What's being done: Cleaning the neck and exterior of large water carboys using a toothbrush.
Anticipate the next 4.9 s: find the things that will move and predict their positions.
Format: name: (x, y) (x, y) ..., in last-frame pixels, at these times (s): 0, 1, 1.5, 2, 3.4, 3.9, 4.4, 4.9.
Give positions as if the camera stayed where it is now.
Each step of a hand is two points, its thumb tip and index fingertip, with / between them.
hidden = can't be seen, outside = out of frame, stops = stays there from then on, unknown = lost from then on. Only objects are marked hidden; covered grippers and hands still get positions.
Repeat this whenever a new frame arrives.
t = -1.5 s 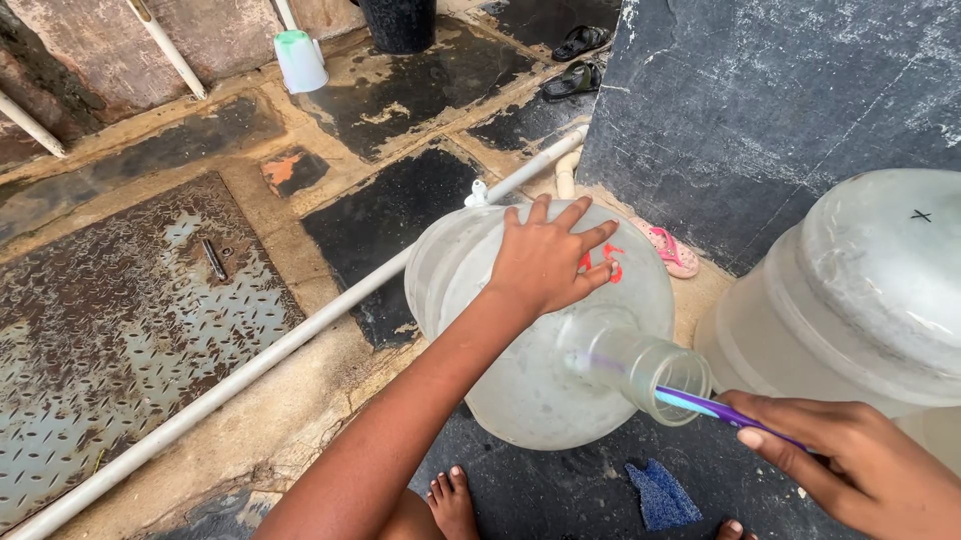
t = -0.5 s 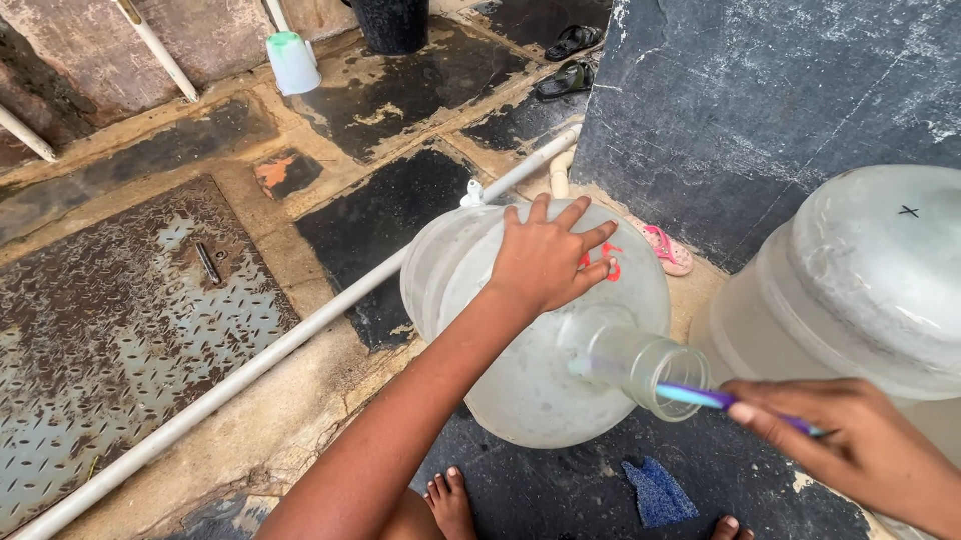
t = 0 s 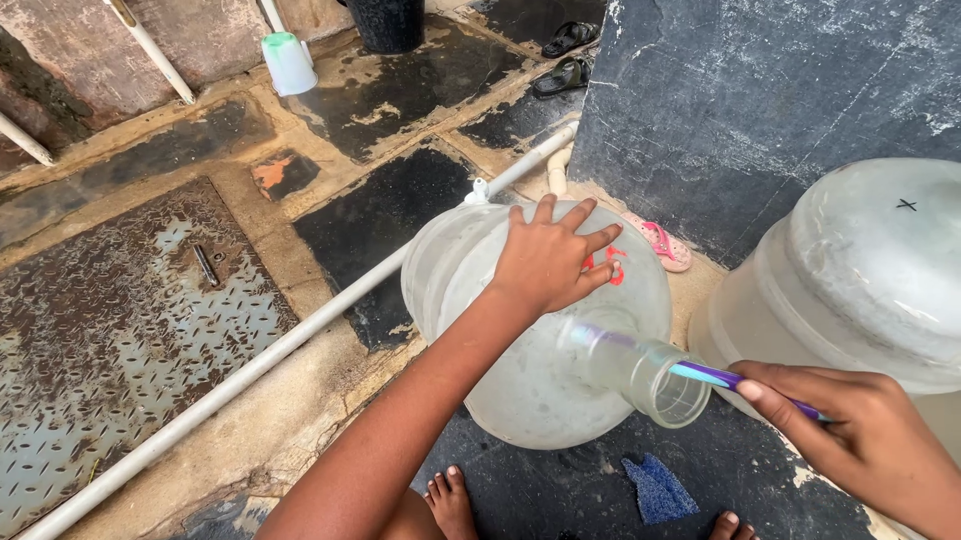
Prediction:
purple and light blue toothbrush: (700, 374) (687, 383) (690, 393) (688, 414) (699, 404) (699, 398) (702, 400) (697, 377)
left hand: (611, 269)/(615, 228) (602, 262)/(604, 222) (611, 272)/(613, 234) (615, 273)/(618, 232) (619, 267)/(619, 230) (618, 268)/(618, 230) (618, 271)/(621, 230) (596, 238)/(597, 229)
right hand: (746, 395)/(738, 382) (741, 419)/(724, 389) (748, 427)/(732, 398) (737, 461)/(715, 412) (757, 438)/(734, 408) (748, 426)/(729, 395) (766, 438)/(743, 407) (747, 415)/(734, 386)

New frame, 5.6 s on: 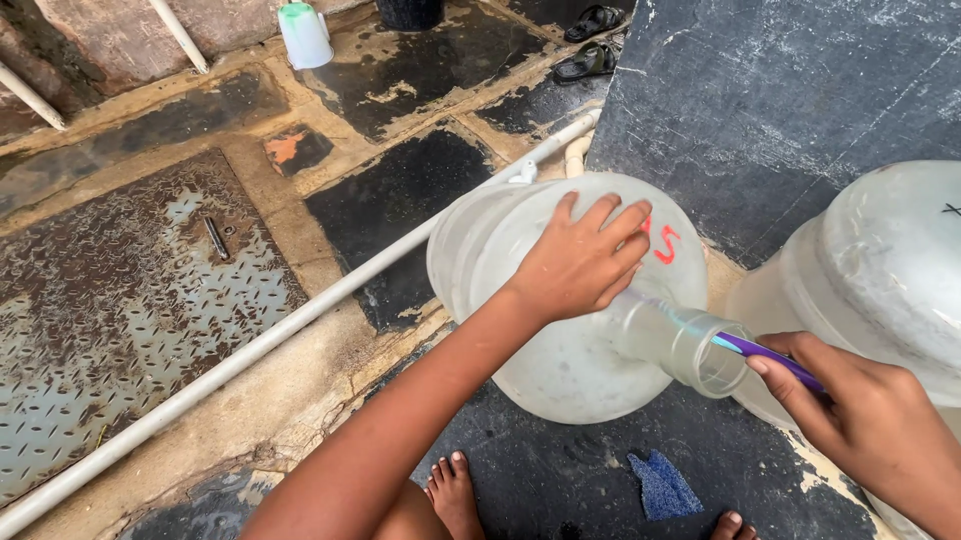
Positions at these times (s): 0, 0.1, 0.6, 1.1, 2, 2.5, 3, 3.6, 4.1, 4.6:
purple and light blue toothbrush: (728, 343) (721, 348) (714, 370) (753, 360) (764, 375) (768, 387) (765, 383) (768, 386) (760, 368) (753, 379)
translucent water carboy marked with red SK: (571, 293) (579, 288) (605, 287) (609, 287) (625, 292) (622, 293) (620, 292) (621, 289) (619, 288) (631, 292)
left hand: (636, 270)/(636, 242) (650, 254)/(633, 213) (655, 256)/(639, 185) (673, 257)/(660, 190) (693, 268)/(691, 195) (689, 266)/(672, 192) (688, 264)/(672, 191) (692, 256)/(675, 186) (683, 261)/(672, 189) (684, 251)/(688, 202)
right hand: (752, 378)/(763, 359) (750, 390)/(761, 368) (747, 410)/(752, 386) (788, 396)/(796, 383) (804, 419)/(813, 398) (802, 425)/(789, 389) (799, 419)/(784, 391) (809, 427)/(785, 385) (814, 419)/(791, 371) (804, 419)/(786, 387)

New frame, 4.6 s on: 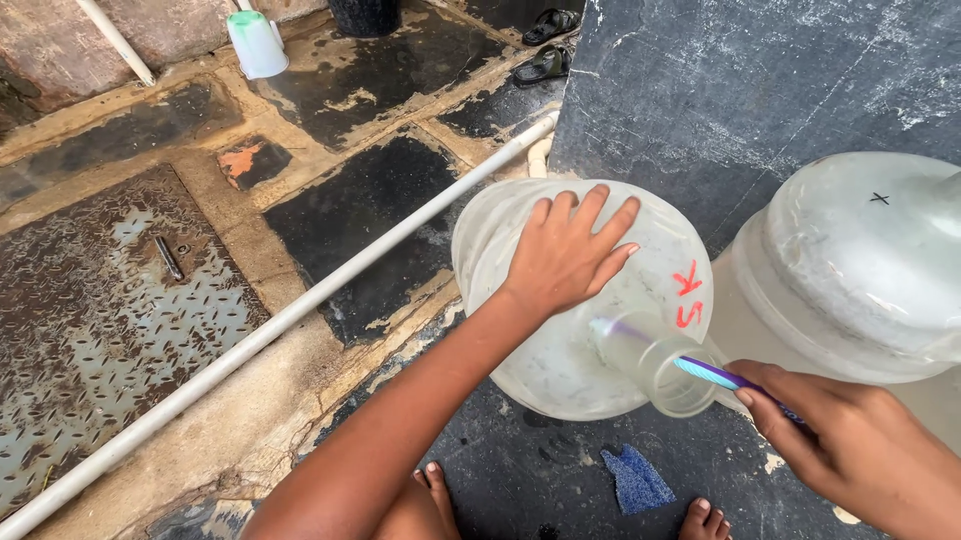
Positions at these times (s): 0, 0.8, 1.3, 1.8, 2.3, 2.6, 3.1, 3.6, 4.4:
purple and light blue toothbrush: (703, 370) (729, 390) (761, 440) (852, 433) (861, 399) (801, 388) (773, 377) (739, 377) (713, 382)
translucent water carboy marked with red SK: (584, 293) (604, 295) (609, 295) (597, 294) (589, 295) (586, 288) stops
left hand: (632, 249)/(633, 200) (648, 290)/(678, 247) (660, 299)/(678, 241) (680, 316)/(692, 243) (667, 310)/(683, 240) (641, 288)/(645, 217) (614, 286)/(622, 217) (588, 276)/(599, 215) (579, 274)/(594, 216)
right hand: (750, 407)/(733, 376) (770, 427)/(776, 404) (841, 516)/(816, 469) (946, 473)/(912, 438) (953, 413)/(916, 441) (891, 428)/(862, 429) (880, 450)/(818, 390) (806, 422)/(785, 388) (774, 434)/(748, 386)

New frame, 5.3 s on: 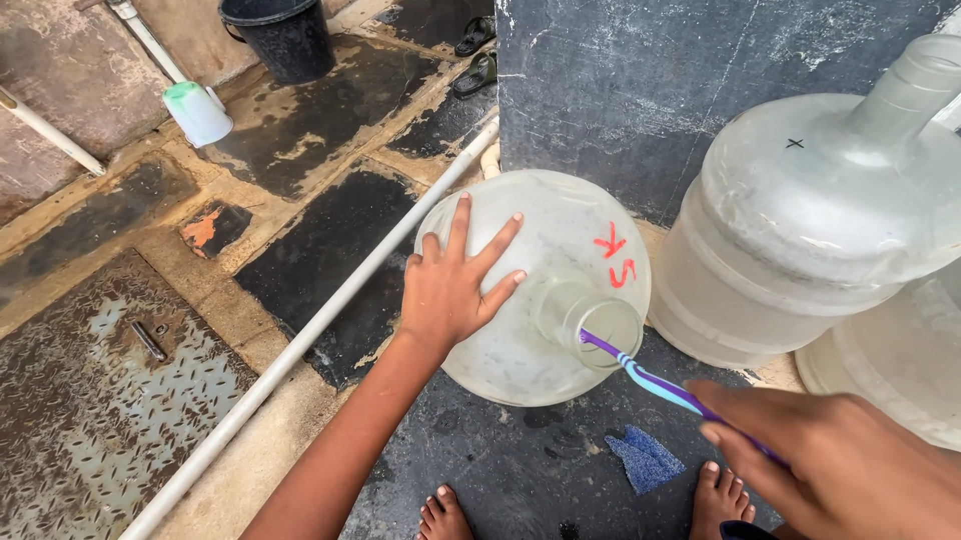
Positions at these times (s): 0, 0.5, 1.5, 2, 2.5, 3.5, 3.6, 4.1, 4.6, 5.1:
purple and light blue toothbrush: (665, 390) (684, 377) (705, 392) (690, 405) (691, 398) (764, 371) (766, 376) (737, 362) (701, 348) (693, 345)
translucent water carboy marked with red SK: (533, 287) (531, 288) (528, 289) (530, 291) (531, 290) (551, 279) stops
left hand: (522, 273)/(520, 216) (526, 271)/(527, 216) (522, 271)/(525, 219) (519, 275)/(523, 221) (525, 272)/(528, 219) (577, 264)/(580, 205) (579, 263)/(583, 205) (581, 267)/(586, 212) (572, 266)/(578, 211) (571, 272)/(581, 216)
right hand: (721, 446)/(693, 395) (766, 433)/(728, 379) (789, 470)/(741, 417) (765, 510)/(736, 447) (765, 467)/(739, 406) (815, 394)/(797, 370) (814, 405)/(806, 381) (821, 412)/(783, 356) (763, 405)/(731, 347) (753, 379)/(718, 342)

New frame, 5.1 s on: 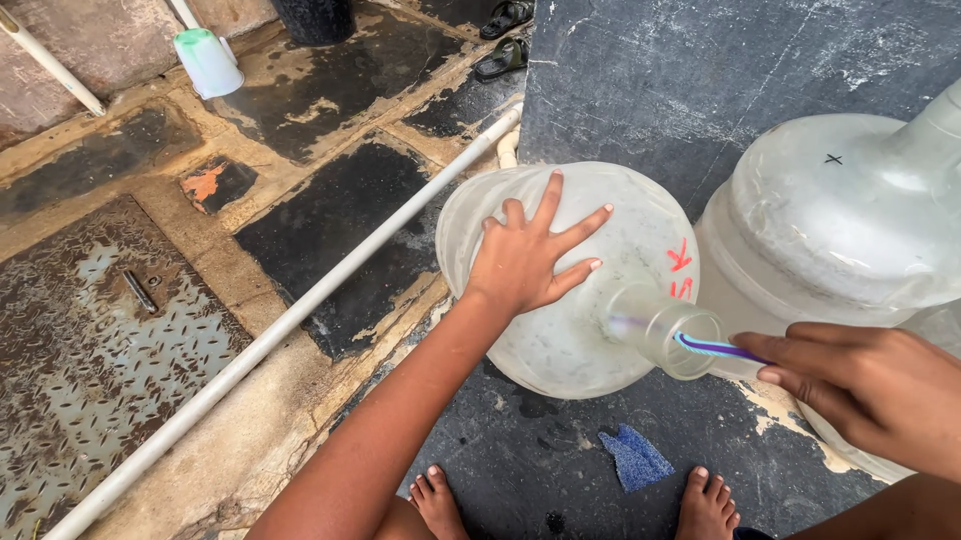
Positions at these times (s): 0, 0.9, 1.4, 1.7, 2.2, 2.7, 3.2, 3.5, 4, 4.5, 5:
purple and light blue toothbrush: (712, 348) (713, 331) (858, 345) (665, 319) (595, 308) (650, 279) (645, 287) (666, 257) (644, 263) (680, 256) (644, 270)
translucent water carboy marked with red SK: (571, 276) (572, 272) (564, 255) (550, 222) (546, 223) (536, 224) (531, 222) (529, 220) (533, 221) stops
left hand: (595, 264)/(611, 209) (593, 260)/(609, 205) (588, 229)/(593, 173) (555, 179)/(556, 136) (555, 180)/(554, 140) (545, 182)/(546, 141) (533, 176)/(536, 136) (532, 173)/(534, 134) (535, 175)/(537, 135) (538, 174)/(539, 134) (564, 187)/(554, 145)
right hand: (771, 386)/(737, 347) (768, 361)/(743, 325) (695, 479)/(710, 468) (712, 383)/(711, 329) (609, 359)/(623, 343) (669, 339)/(674, 303) (682, 346)/(687, 310) (700, 313)/(704, 279) (676, 325)/(681, 284) (700, 323)/(711, 287) (672, 336)/(681, 296)

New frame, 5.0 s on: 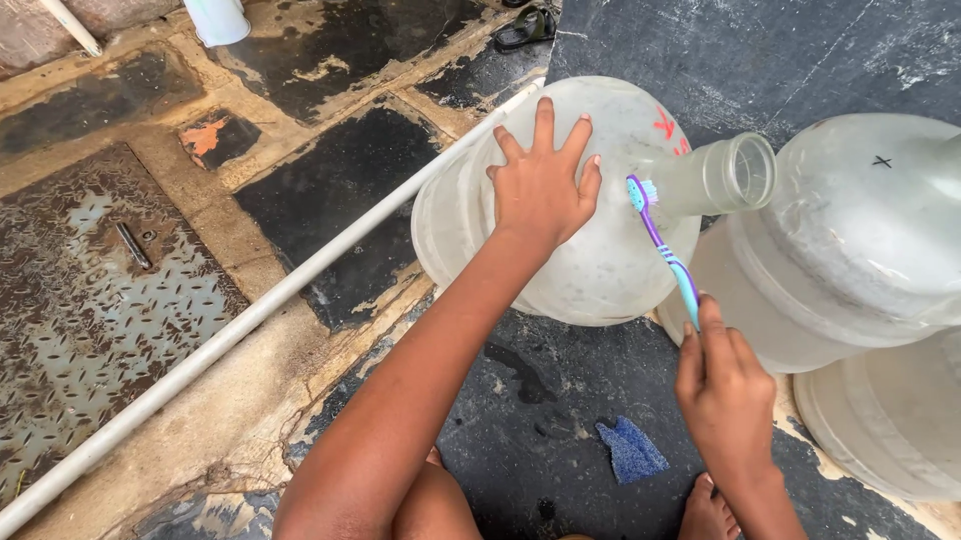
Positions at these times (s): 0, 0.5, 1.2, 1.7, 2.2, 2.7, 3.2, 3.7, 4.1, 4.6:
purple and light blue toothbrush: (673, 262) (701, 242) (699, 183) (663, 221) (710, 218) (686, 222) (655, 221) (675, 200) (695, 187) (700, 186)
translucent water carboy marked with red SK: (560, 206) (544, 202) (532, 207) (538, 205) (531, 217) (520, 226) (524, 245) (520, 251) stops
left hand: (592, 166)/(586, 119) (595, 170)/(567, 128) (582, 194)/(551, 129) (599, 194)/(566, 133) (609, 182)/(574, 161) (583, 175)/(572, 144) (573, 180)/(580, 165) (553, 183)/(559, 168) (564, 190)/(570, 170) (588, 196)/(572, 164)
right hand: (695, 334)/(710, 292) (713, 306)/(728, 271) (712, 253)/(725, 220) (691, 289)/(703, 247) (716, 299)/(730, 259) (719, 284)/(731, 245) (684, 287)/(694, 250) (704, 272)/(705, 229) (720, 264)/(722, 228) (737, 248)/(742, 210)

